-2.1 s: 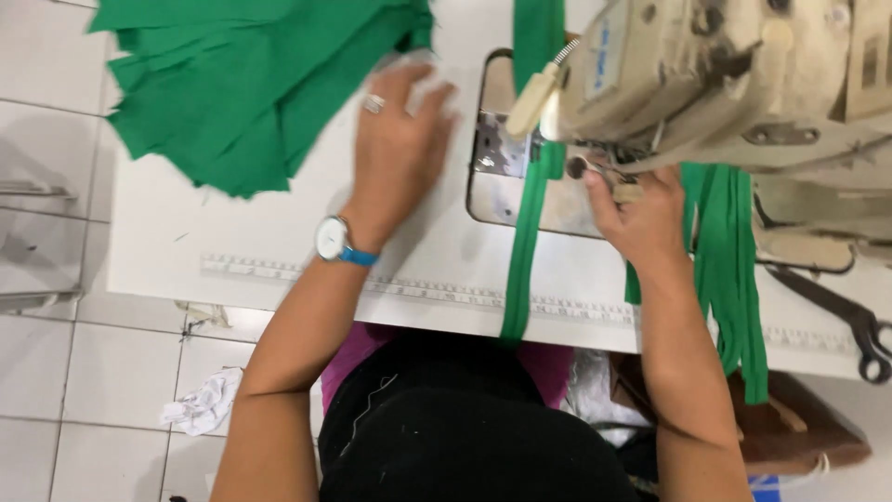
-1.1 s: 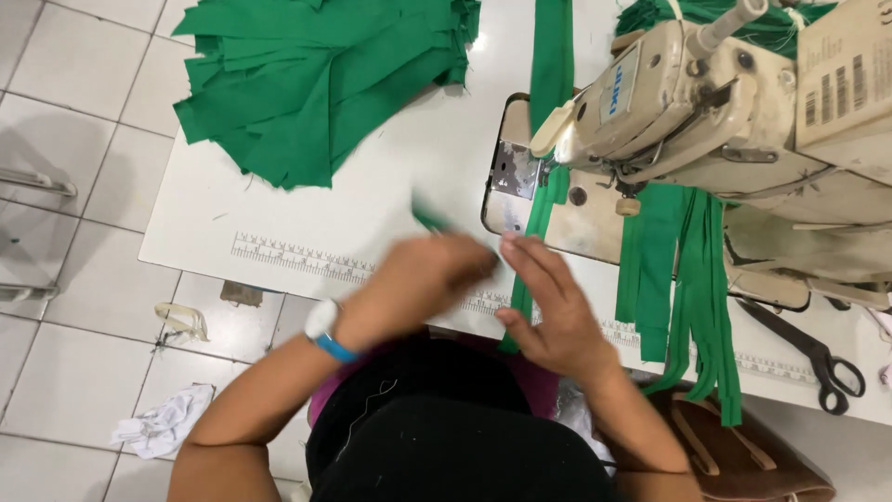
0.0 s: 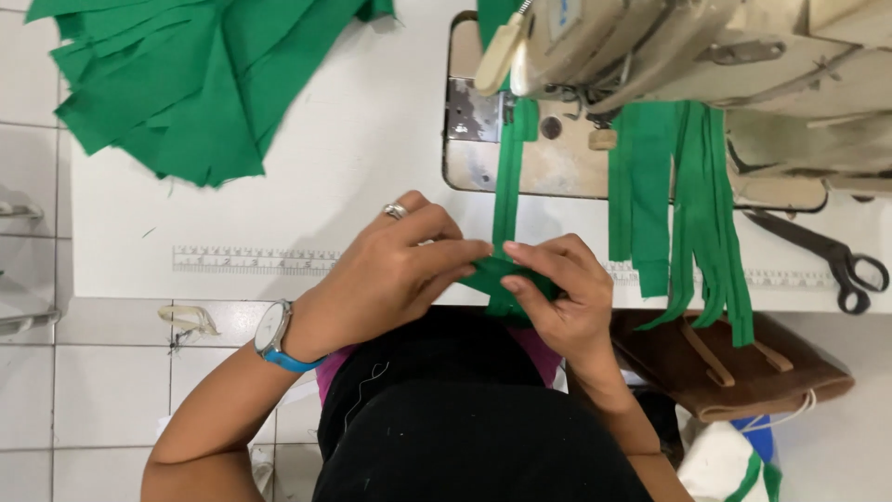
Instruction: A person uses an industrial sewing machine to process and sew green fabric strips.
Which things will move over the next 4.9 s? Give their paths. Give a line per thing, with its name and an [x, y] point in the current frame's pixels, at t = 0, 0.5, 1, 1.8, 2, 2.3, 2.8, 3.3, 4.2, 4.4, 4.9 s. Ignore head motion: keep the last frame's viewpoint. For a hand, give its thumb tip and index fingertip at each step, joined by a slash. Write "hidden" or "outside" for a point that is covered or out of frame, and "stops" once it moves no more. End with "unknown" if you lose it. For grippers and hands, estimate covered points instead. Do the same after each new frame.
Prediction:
wide green fabric strip: [505, 282] [496, 259] [478, 245] [477, 240] [475, 241] [471, 231] [479, 231] [495, 236] [494, 223] [497, 220] [498, 232]
green zipper: [506, 202] [506, 202] [506, 202] [506, 202] [506, 202] [506, 202] [506, 202] [506, 202] [506, 202] [506, 202] [518, 158]
left hand: [473, 261]/[487, 253] [474, 191]/[473, 186] [445, 161]/[452, 158] [449, 155]/[455, 149] [451, 154]/[454, 146] [445, 150]/[448, 136] [455, 139]/[456, 118] [472, 153]/[475, 139] [503, 140]/[507, 119] [501, 141]/[516, 113] [511, 153]/[507, 159]
right hand: [504, 275]/[509, 245] [494, 222]/[497, 211] [482, 199]/[488, 195] [489, 198]/[496, 194] [488, 198]/[493, 194] [484, 198]/[489, 193] [479, 192]/[485, 174] [486, 204]/[485, 196] [489, 204]/[487, 197] [490, 202]/[488, 195] [498, 210]/[496, 195]

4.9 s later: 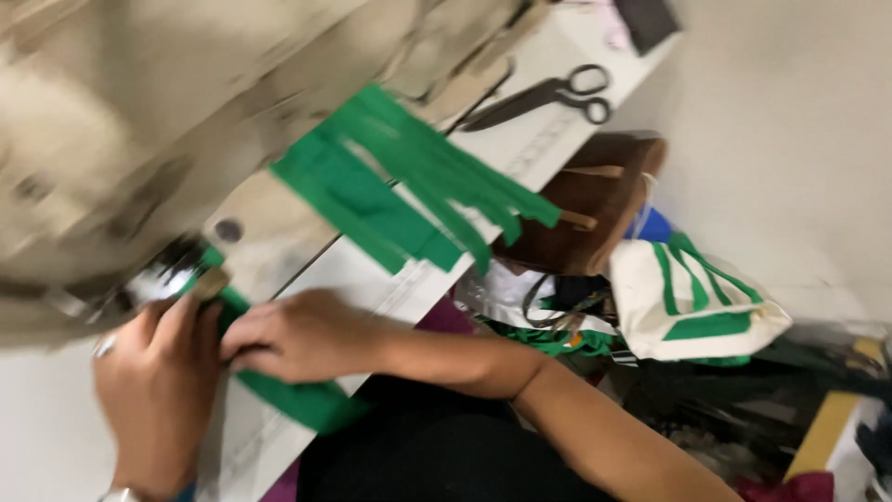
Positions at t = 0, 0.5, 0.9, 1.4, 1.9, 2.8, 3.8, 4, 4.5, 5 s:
wide green fabric strip: [265, 374] [258, 367] [252, 365] [234, 327] [244, 352] [256, 376] [256, 369] [248, 367] [237, 371] [221, 366]
green zipper: [223, 286] [211, 262] [203, 258] [201, 258] [207, 257] [205, 259] [242, 323] [267, 336] [264, 343] [253, 342]
left hand: [205, 298]/[205, 308] [199, 283]/[195, 315] [204, 299]/[200, 306] [205, 298]/[186, 286] [208, 292]/[214, 307] [203, 294]/[182, 303] [201, 317]/[189, 302] [208, 316]/[191, 299] [183, 311]/[175, 305] [173, 303]/[154, 292]
right hand: [239, 365]/[224, 353] [241, 357]/[231, 346] [242, 359]/[228, 350] [240, 358]/[231, 349] [240, 355]/[228, 349] [237, 358]/[228, 352] [241, 344]/[222, 336] [234, 309]/[209, 302] [217, 321]/[191, 300] [181, 307]/[153, 289]

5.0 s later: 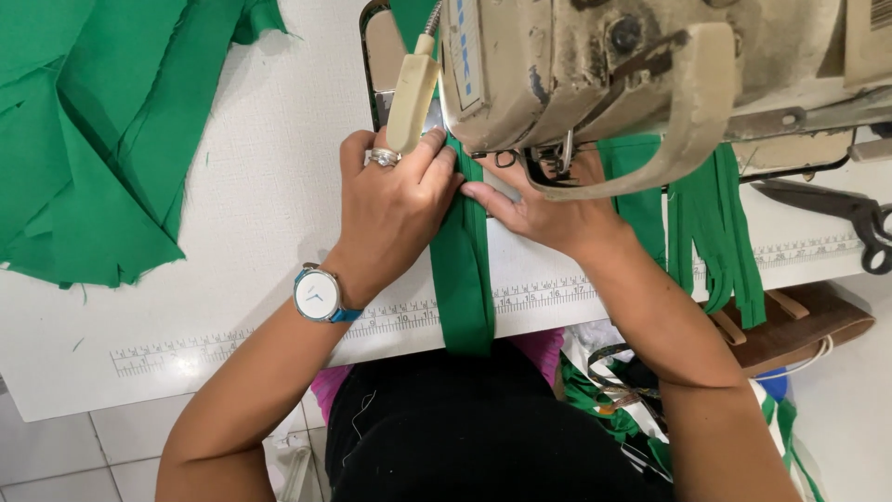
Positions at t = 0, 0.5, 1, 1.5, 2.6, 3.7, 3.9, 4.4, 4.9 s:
wide green fabric strip: [459, 248] [464, 248] [463, 250] [460, 255] [449, 260] [452, 241] [454, 232] [453, 199] [454, 187]
green zipper: [479, 244] [485, 244] [483, 242] [480, 245] [481, 254] [481, 234] [480, 228] [479, 214] [482, 207]
left hand: [459, 167]/[454, 147] [456, 155]/[446, 136] [452, 159]/[439, 148] [451, 164]/[439, 143] [449, 198]/[468, 199] [469, 203]/[450, 212] [467, 193]/[449, 201] [450, 156]/[454, 160] [475, 192]/[465, 191]
right hand: [471, 178]/[469, 147] [496, 176]/[507, 151] [868, 147]/[871, 130] [743, 199]/[752, 179] [465, 288]/[475, 278] [464, 287]/[477, 281] [466, 277]/[481, 272] [468, 245]/[484, 239] [468, 275]/[474, 261]

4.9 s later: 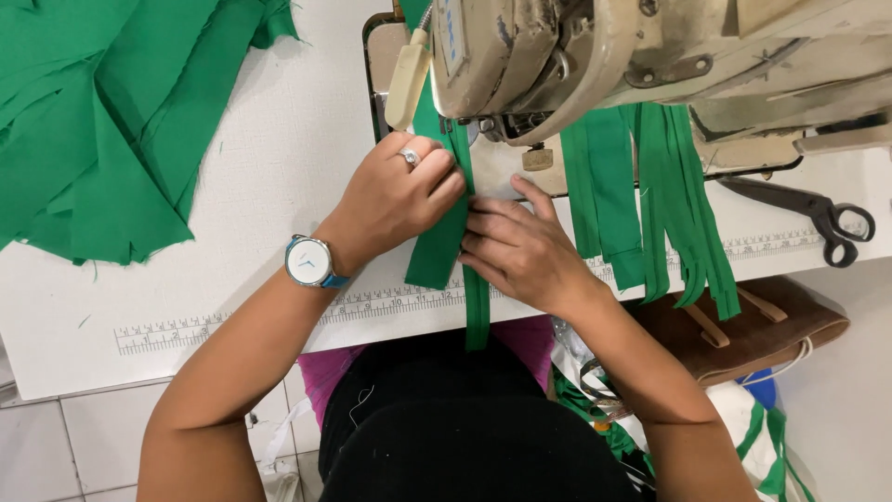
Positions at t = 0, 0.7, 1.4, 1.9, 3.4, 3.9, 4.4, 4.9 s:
wide green fabric strip: [443, 174] [439, 137] [432, 126] [426, 103] [423, 93] [423, 95] [419, 84] [409, 34]
green zipper: [468, 192] [464, 160] [463, 154] [461, 142] [458, 147] [458, 147] [458, 145] [456, 139]
left hand: [461, 177]/[453, 178] [435, 146]/[437, 148] [456, 184]/[446, 192] [439, 158]/[447, 153] [448, 156]/[434, 164] [448, 161]/[436, 169] [447, 157]/[435, 160] [448, 164]/[434, 146]
right hand: [456, 255]/[462, 244] [455, 232]/[458, 222] [458, 273]/[466, 259] [455, 241]/[462, 229] [453, 246]/[457, 227] [455, 248]/[457, 230] [457, 240]/[459, 223] [458, 216]/[453, 195]

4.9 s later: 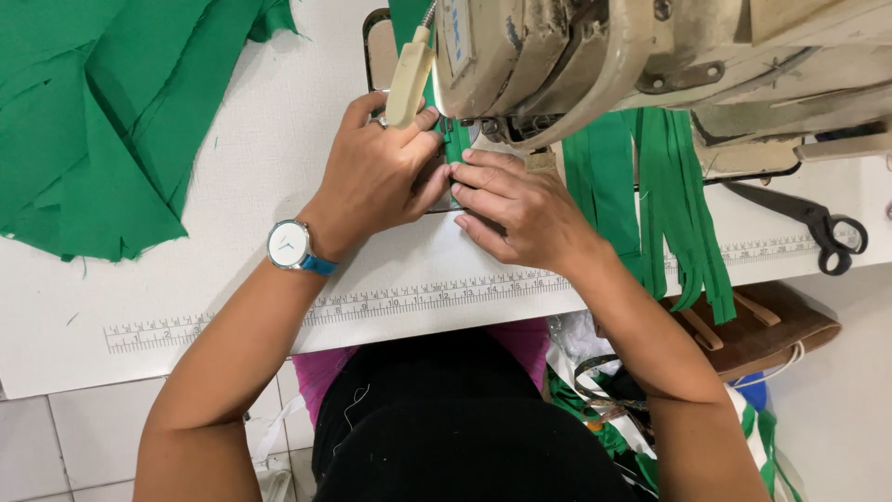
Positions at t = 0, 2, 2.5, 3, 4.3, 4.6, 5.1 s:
wide green fabric strip: [411, 28] [399, 19] [411, 7] outside hidden hidden hidden
left hand: [449, 162]/[435, 143] [457, 161]/[436, 62] [467, 157]/[443, 67] [475, 138]/[442, 40] [441, 135]/[422, 130] [475, 135]/[464, 96] [440, 153]/[421, 162]

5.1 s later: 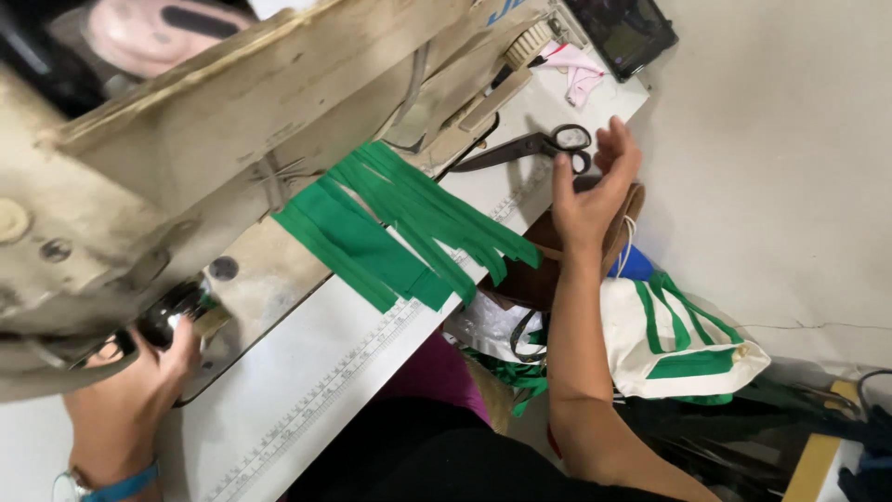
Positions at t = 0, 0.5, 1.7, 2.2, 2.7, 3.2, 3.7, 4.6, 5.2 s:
green zipper: hidden hidden hidden [432, 199] [415, 203] [333, 279] [235, 374] [256, 369] [238, 384]
left hand: [188, 321]/[178, 338] outside unknown
right hand: [566, 155]/[612, 124] [310, 355]/[305, 326] [294, 375]/[275, 362] [430, 194]/[435, 181] [422, 193]/[417, 173] [344, 312]/[335, 293] [224, 355]/[194, 346] [200, 311]/[182, 285] [235, 327]/[212, 321]

